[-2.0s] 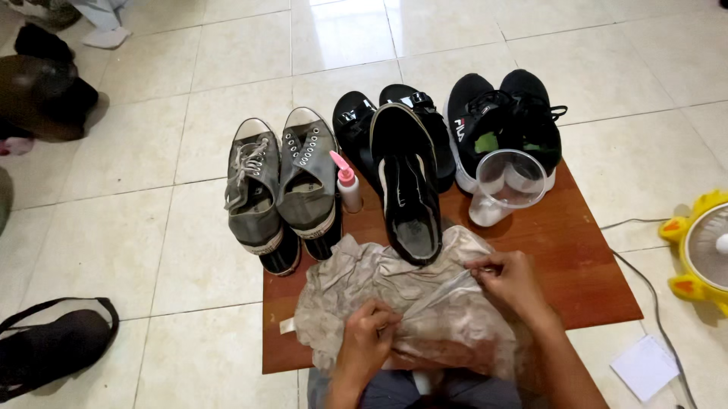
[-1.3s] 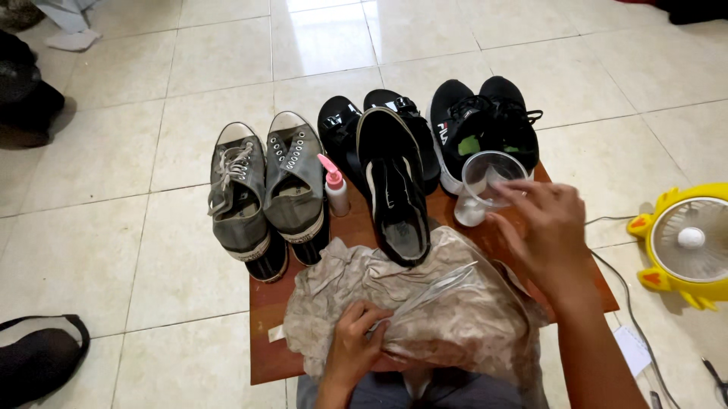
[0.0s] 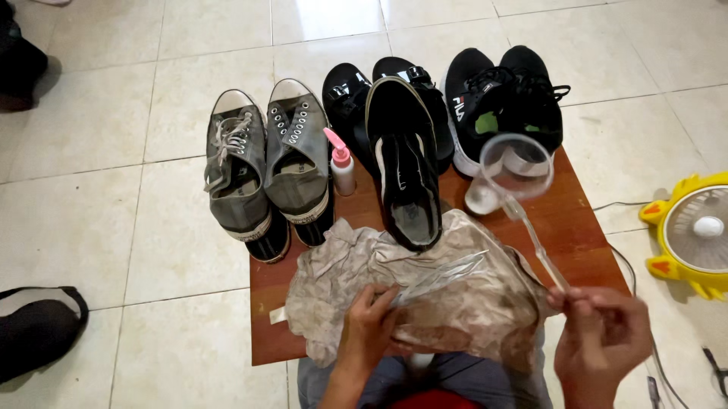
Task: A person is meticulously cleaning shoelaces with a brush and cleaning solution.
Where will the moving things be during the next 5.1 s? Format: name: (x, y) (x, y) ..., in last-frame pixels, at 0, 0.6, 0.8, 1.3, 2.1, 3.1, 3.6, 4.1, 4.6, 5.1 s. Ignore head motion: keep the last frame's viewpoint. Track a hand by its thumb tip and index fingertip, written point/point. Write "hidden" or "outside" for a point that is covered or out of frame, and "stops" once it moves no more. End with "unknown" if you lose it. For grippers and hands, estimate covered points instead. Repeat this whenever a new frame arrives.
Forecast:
grey-white shoelace: (438, 279) (437, 281) (440, 283) (443, 281) (443, 283) (438, 287) (442, 287) (442, 286) (444, 286) (438, 297)
clear plastic toothbrush: (539, 250) (458, 313) (462, 315) (478, 309) (462, 320) (504, 293) (486, 300) (457, 320) (498, 301) (448, 304)
left hand: (396, 307)/(399, 290) (399, 306)/(400, 299) (401, 304)/(401, 302) (405, 303)/(411, 293) (406, 308)/(412, 294) (403, 309)/(404, 314) (403, 313)/(403, 316) (401, 313)/(400, 318) (400, 313)/(402, 317) (408, 333)/(411, 328)
right hand: (584, 296)/(594, 303) (471, 341)/(466, 314) (471, 337)/(463, 311) (484, 340)/(478, 311) (476, 343)/(462, 308) (507, 324)/(502, 289) (499, 337)/(485, 295) (487, 353)/(471, 314) (502, 334)/(493, 298) (430, 307)/(446, 327)

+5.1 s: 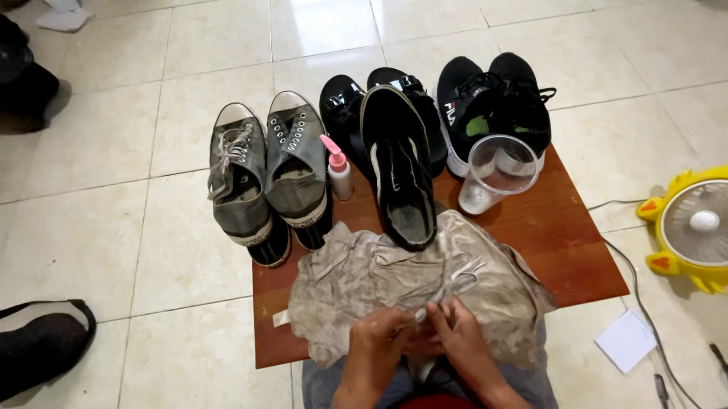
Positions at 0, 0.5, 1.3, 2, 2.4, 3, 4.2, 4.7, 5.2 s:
grey-white shoelace: (438, 295) (450, 281) (441, 286) stops
clear plastic toothbrush: (448, 302) (484, 258) (484, 289) (453, 316) (490, 290) (457, 320) (457, 319) (484, 302) (502, 291)
left hand: (409, 331)/(411, 326) (434, 308)/(430, 326) (411, 304)/(406, 324) (408, 316)/(405, 328) (411, 310)/(408, 329) (411, 307)/(405, 327) (407, 302)/(395, 325) (403, 298)/(399, 321) (402, 297)/(403, 318)
right hand: (430, 306)/(447, 325) (441, 286)/(468, 303) (489, 318)/(483, 298) (483, 339)/(467, 308) (496, 307)/(491, 283) (478, 344)/(466, 316) (476, 340)/(463, 313) (489, 327)/(483, 298) (512, 323)/(507, 293)

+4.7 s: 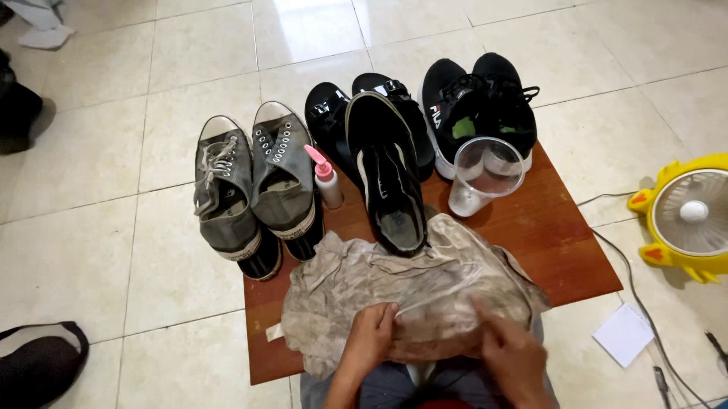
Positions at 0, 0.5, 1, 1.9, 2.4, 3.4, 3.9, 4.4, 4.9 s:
grey-white shoelace: (433, 297) (432, 293) (432, 292) (435, 290) (430, 305) (423, 295) (425, 293) (418, 288) (414, 286)
clear plastic toothbrush: (475, 304) (493, 293) (489, 292) (496, 283) (449, 297) (433, 257) (510, 258) (524, 183) (481, 170)
left hand: (395, 306)/(392, 328) (393, 304)/(396, 326) (393, 306)/(394, 325) (398, 306)/(397, 327) (415, 316)/(408, 339) (409, 306)/(405, 324) (393, 300)/(391, 309) (392, 300)/(392, 315) (386, 298)/(390, 313)
right hand: (483, 330)/(474, 301) (505, 324)/(498, 295) (501, 323)/(492, 292) (503, 315)/(497, 285) (445, 323)/(453, 288) (432, 281)/(424, 287) (510, 287)/(520, 272) (533, 193)/(540, 185) (484, 172)/(482, 167)

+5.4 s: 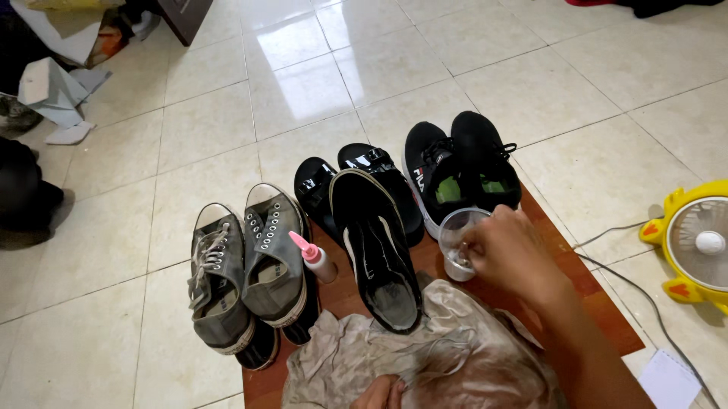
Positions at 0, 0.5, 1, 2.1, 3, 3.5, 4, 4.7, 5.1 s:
clear plastic toothbrush: (465, 249) (486, 241) (531, 294) (460, 391) (505, 361) (494, 367) (484, 382) (489, 371) (482, 375)
left hand: (395, 379)/(401, 395) (394, 382)/(400, 392) (397, 391)/(398, 395) (405, 395)/(403, 406) (399, 386)/(399, 402) (391, 370)/(397, 387) (411, 379)/(417, 395) (405, 393)/(403, 402) (409, 389)/(408, 401)
right hand: (467, 251)/(451, 245) (491, 254)/(480, 238) (547, 309)/(558, 314) outside/(467, 385) (520, 392)/(508, 359) (514, 405)/(498, 372) outside/(489, 383) (505, 405)/(489, 374) (497, 408)/(475, 368)

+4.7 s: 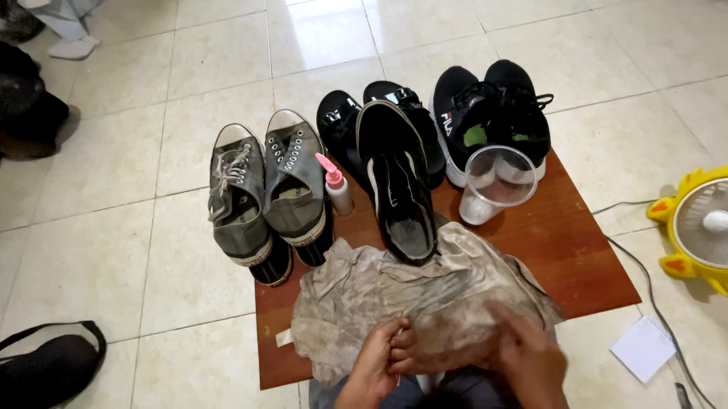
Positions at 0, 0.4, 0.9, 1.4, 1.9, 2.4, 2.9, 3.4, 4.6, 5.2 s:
clear plastic toothbrush: (489, 306) (480, 310) (490, 294) (483, 312) (462, 318) (461, 320) (490, 299) (495, 296) (449, 270) (443, 307)
left hand: (406, 320)/(403, 326) (410, 316)/(409, 325) (410, 319)/(409, 326) (408, 321)/(409, 327) (407, 317)/(410, 326) (406, 316)/(407, 327) (401, 315)/(400, 329) (387, 315)/(394, 334) (419, 335)/(431, 320) (407, 327)/(405, 348)
right hand: (499, 336)/(489, 307) (490, 340)/(476, 303) (500, 329)/(488, 298) (501, 339)/(481, 304) (482, 345)/(464, 312) (484, 346)/(463, 312) (499, 332)/(486, 301) (504, 313)/(495, 293) (428, 304)/(426, 304) (441, 295)/(439, 297)

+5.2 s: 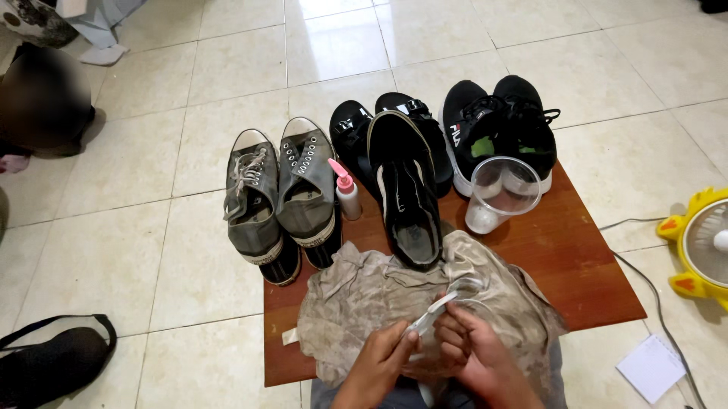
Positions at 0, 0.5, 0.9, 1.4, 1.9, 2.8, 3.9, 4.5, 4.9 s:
clear plastic toothbrush: (453, 315) (467, 316) (531, 277) (503, 335) (491, 316) (500, 305) (491, 283) (553, 214) (516, 196)
left hand: (417, 331)/(414, 352) (406, 329)/(398, 351) (407, 325)/(402, 335) (407, 325)/(403, 338) (405, 325)/(401, 340) (402, 327)/(401, 339) (406, 335)/(400, 339) stops
right hand: (450, 303)/(449, 304) (469, 294)/(468, 301) (521, 294)/(518, 281) (508, 358)/(498, 323) (502, 348)/(486, 312) (509, 343)/(500, 312) (505, 290)/(502, 286) (558, 216)/(579, 207) (521, 203)/(546, 170)

